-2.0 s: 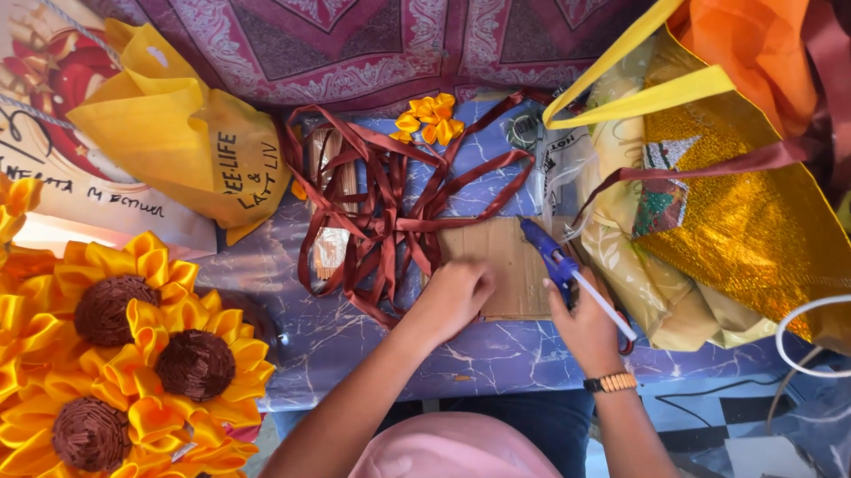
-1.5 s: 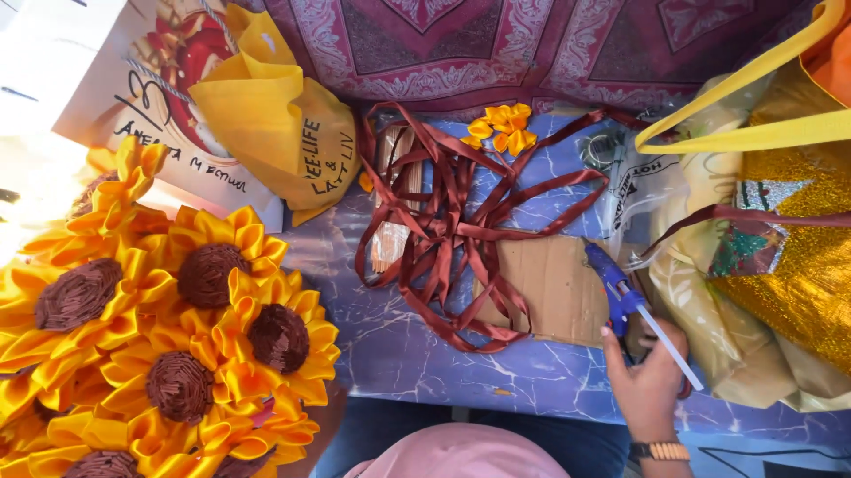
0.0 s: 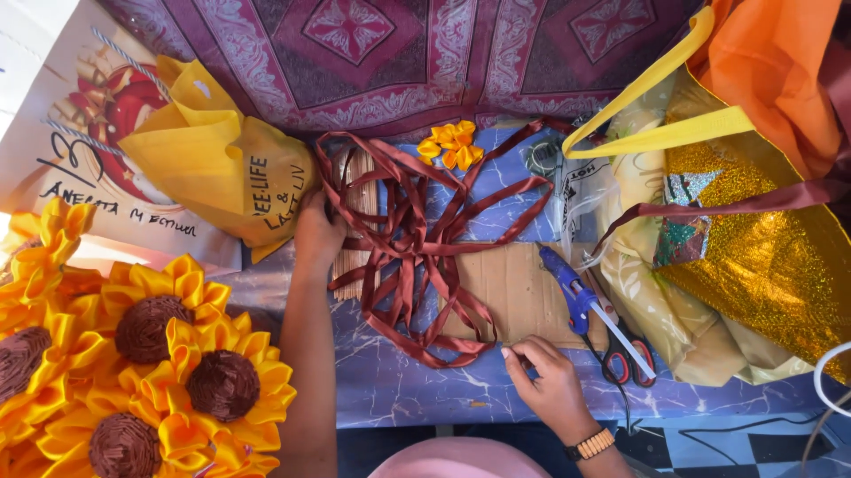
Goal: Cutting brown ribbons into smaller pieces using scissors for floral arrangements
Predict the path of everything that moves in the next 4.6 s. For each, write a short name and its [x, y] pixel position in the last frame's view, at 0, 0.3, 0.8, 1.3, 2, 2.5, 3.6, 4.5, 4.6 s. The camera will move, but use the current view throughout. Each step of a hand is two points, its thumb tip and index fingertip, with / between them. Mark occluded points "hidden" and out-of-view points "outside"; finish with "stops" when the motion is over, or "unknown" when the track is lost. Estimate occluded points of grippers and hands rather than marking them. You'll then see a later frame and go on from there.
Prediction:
blue glue gun: [572, 291] [572, 291] [572, 291] [572, 291] [572, 291] [572, 291] [570, 330] [565, 341] [559, 353]
black and red scissors: [620, 345] [620, 345] [620, 345] [620, 345] [620, 345] [620, 345] [620, 345] [620, 345] [602, 346]
brown satin ribbon: [415, 246] [415, 246] [415, 246] [415, 246] [435, 249] [439, 257] [426, 251] stops
pack of wooden skewers: [356, 219] [356, 219] [356, 219] [351, 203] [351, 215] [312, 247] stops
yellow ribbon petal: hidden [304, 205] [507, 151] stops
left hand: [338, 208]/[329, 185] [327, 223]/[317, 204] [374, 212]/[335, 183] [347, 234]/[341, 224] [370, 238]/[332, 207] [367, 261]/[357, 236] [385, 248]/[394, 246] [383, 251]/[393, 249] [380, 252]/[387, 244]
right hand: [506, 348]/[511, 360] [507, 352]/[511, 362] [498, 356]/[503, 366] [455, 356]/[454, 317] [489, 333]/[487, 318] [541, 333]/[546, 335] [577, 354]/[595, 351] [582, 349]/[611, 352] [611, 349]/[624, 347]

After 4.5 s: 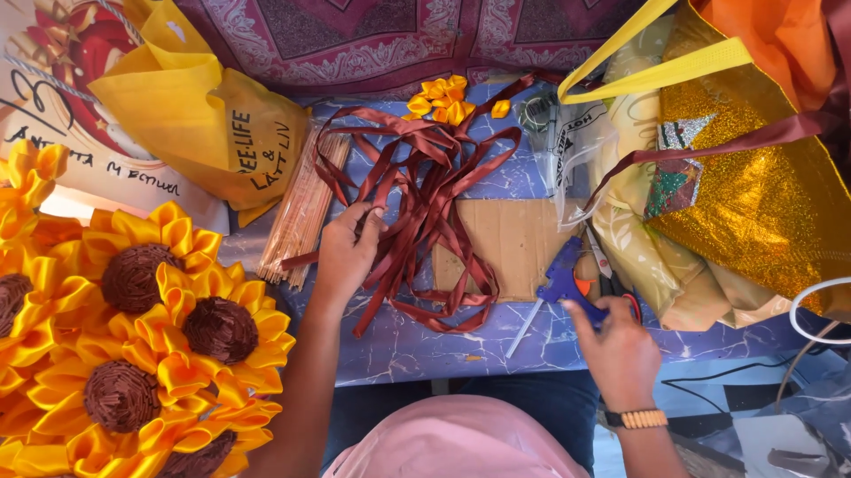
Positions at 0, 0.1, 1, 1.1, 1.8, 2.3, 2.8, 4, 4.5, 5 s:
blue glue gun: [566, 283] [566, 303] stops
black and red scissors: [606, 274] [606, 280] [614, 324] [547, 284] [496, 276] stops
brown satin ribbon: [419, 212] [421, 215] [430, 210] [429, 209] [416, 194] [420, 186] [405, 192] [436, 211] [430, 205] [437, 193]
left hand: [377, 213]/[386, 212] [373, 214]/[380, 206] [395, 157]/[404, 150] [396, 161]/[408, 154] [343, 112]/[355, 95] [304, 109]/[297, 112] [310, 134]/[223, 109] [381, 169]/[380, 195] [373, 161]/[377, 189] [361, 163]/[358, 177]
right hand: [575, 308]/[603, 310] [603, 307]/[616, 304] [630, 373]/[623, 331] [553, 321]/[554, 291] [450, 200]/[458, 190] [471, 210]/[483, 197] [493, 176]/[506, 170] [525, 143]/[515, 160] [641, 28]/[571, 47] [611, 32]/[569, 38]

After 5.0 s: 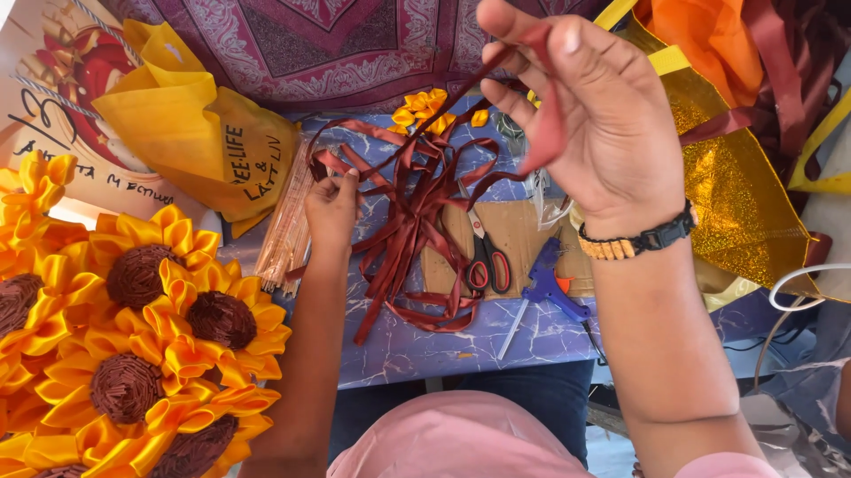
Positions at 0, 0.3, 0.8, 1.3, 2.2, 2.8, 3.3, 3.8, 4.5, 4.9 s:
brown satin ribbon: [423, 193] [449, 169] [440, 170] [453, 179] [409, 206] [420, 224] [427, 205] [407, 202] [414, 202] [402, 205]
left hand: [351, 171]/[348, 184] [457, 147]/[432, 108] [437, 100]/[444, 113] [459, 187]/[476, 198] [389, 211]/[401, 227] [408, 205]/[413, 219] [424, 223]/[437, 229] [399, 211]/[391, 235] [408, 221]/[429, 231] [393, 224]/[412, 221]
right hand: [559, 36]/[526, 42] [466, 55]/[461, 47] [436, 91]/[434, 81] outside [443, 35]/[458, 10] [403, 182]/[404, 175] [452, 20]/[451, 29] [430, 77]/[444, 120] [467, 16]/[455, 33] [471, 37]/[459, 36]

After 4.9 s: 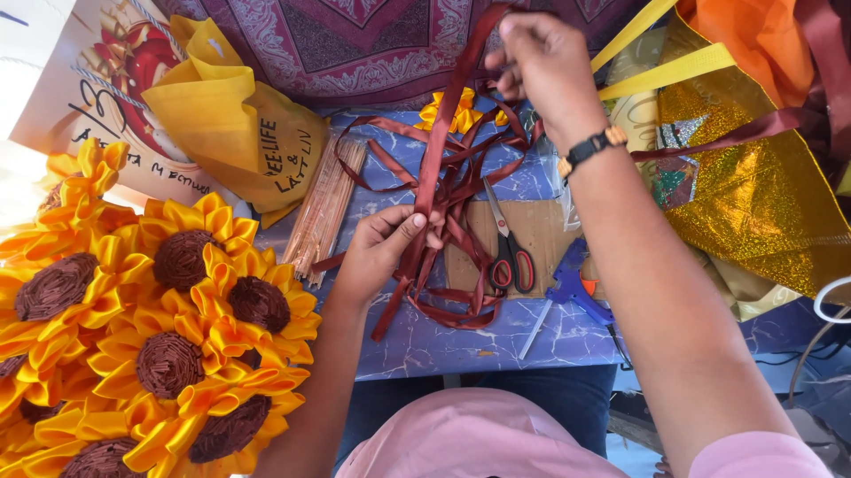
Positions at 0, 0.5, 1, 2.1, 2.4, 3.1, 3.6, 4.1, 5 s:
brown satin ribbon: [431, 199] [435, 212] [433, 220] [444, 220] [445, 219] [444, 199] [450, 183] [446, 186] [460, 187]
left hand: [422, 218]/[440, 216] [428, 230]/[417, 208] [426, 254]/[417, 240] [375, 341]/[366, 339] [356, 383]/[346, 379] [362, 344]/[365, 346] [433, 161]/[421, 128] [429, 129]/[434, 120] [454, 125]/[461, 124]
right hand: [507, 32]/[495, 31] [454, 198]/[437, 199] [440, 208]/[427, 237] [515, 80]/[507, 78] [536, 31]/[529, 32] outside [444, 133]/[441, 132] [447, 146]/[440, 130] [470, 127]/[459, 117]

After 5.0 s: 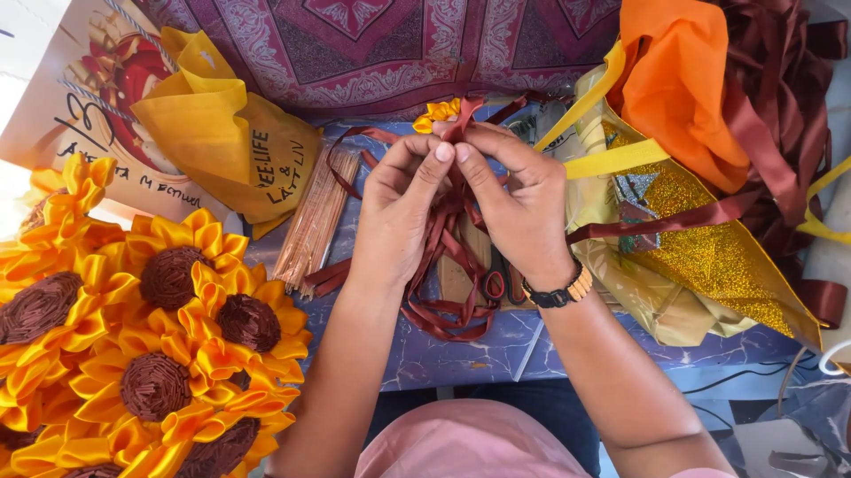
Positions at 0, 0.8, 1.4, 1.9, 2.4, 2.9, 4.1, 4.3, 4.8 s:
black and red scissors: [497, 276] [497, 276] [497, 276] [497, 276] [497, 276] [497, 276] [503, 252] [494, 258] [551, 165]
brown satin ribbon: [452, 206] [459, 200] [458, 199] [460, 199] [462, 203] [464, 197] [428, 231] stops
left hand: [446, 144]/[453, 143] [449, 167]/[451, 170] [445, 157]/[441, 161] [454, 179]/[451, 151] [469, 197]/[483, 187] [465, 200]/[473, 214] [403, 220]/[412, 230] [380, 211]/[391, 219] [390, 218]/[398, 231]
right hand: [461, 147]/[451, 137] [488, 133]/[491, 129] [473, 154]/[466, 143] [504, 142]/[485, 130] [479, 147]/[474, 161] [479, 152]/[482, 167] [503, 275]/[522, 274] [496, 294]/[495, 267] [528, 215]/[532, 184]

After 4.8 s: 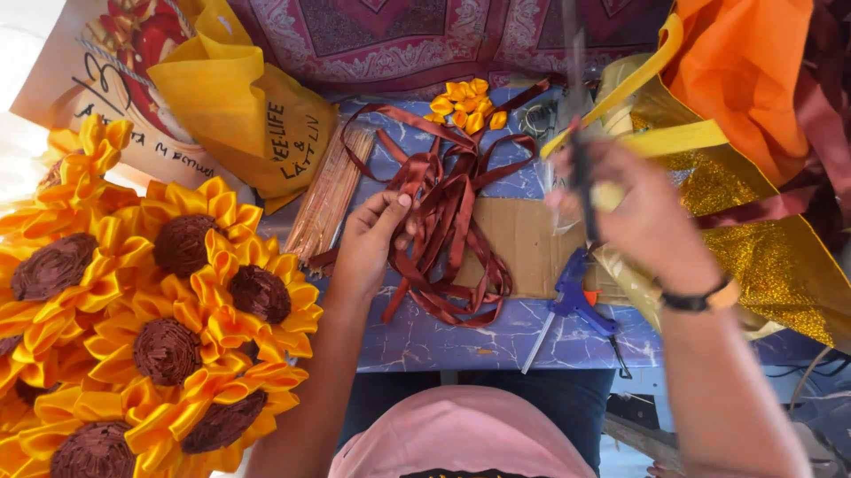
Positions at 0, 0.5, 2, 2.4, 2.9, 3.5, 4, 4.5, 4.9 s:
black and red scissors: [581, 146] [761, 34] [491, 250] [491, 244] [504, 231] [511, 238] [513, 244] [504, 273] [502, 256]
glittery gold tote bag: [751, 212] [752, 173] stops
left hand: [406, 197]/[414, 211] [404, 206]/[406, 228] [410, 168]/[420, 181] [421, 176]/[427, 188] [443, 207]/[438, 216] [448, 210]/[440, 218] [448, 210]/[440, 218] [420, 177]/[412, 193] [453, 212]/[445, 217]
right hand: [550, 200]/[555, 169] [726, 81]/[781, 54] [495, 293]/[470, 299] [511, 276]/[482, 298] [536, 267]/[492, 285] [551, 272]/[506, 291] [546, 281]/[515, 294] [514, 320]/[507, 313] [491, 300]/[495, 284]

